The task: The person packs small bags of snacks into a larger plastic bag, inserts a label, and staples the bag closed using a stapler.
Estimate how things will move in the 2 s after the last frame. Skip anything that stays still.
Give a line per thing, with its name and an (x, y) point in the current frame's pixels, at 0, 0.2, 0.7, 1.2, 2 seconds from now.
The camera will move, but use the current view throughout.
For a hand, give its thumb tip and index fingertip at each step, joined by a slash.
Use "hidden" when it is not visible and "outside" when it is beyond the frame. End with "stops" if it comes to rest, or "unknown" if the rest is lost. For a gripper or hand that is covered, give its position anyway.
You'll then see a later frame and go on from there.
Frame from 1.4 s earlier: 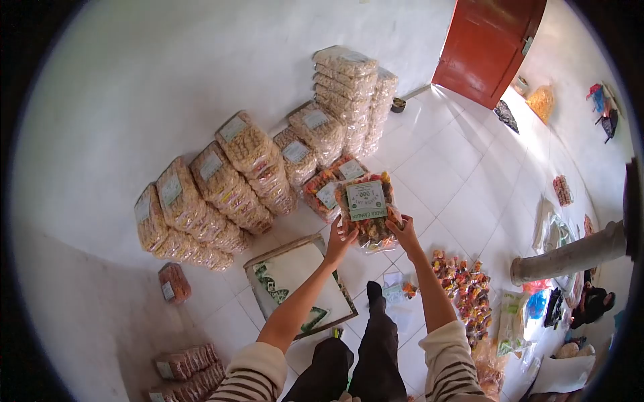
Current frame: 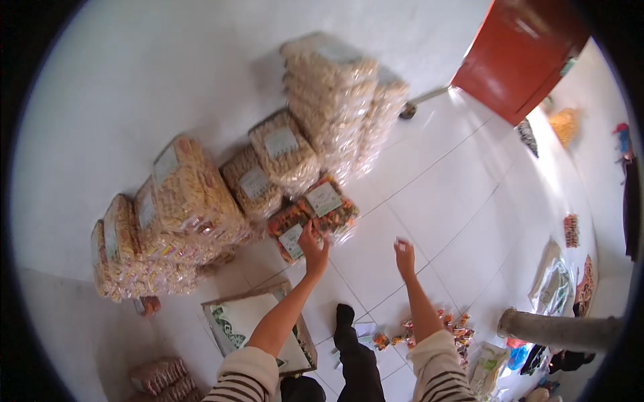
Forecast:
left hand: (328, 237)/(309, 220) (310, 294)/(296, 272) outside outside (362, 378)/(366, 372)
right hand: (394, 244)/(398, 238) (406, 348)/(409, 345) outside outside (369, 380)/(377, 377)

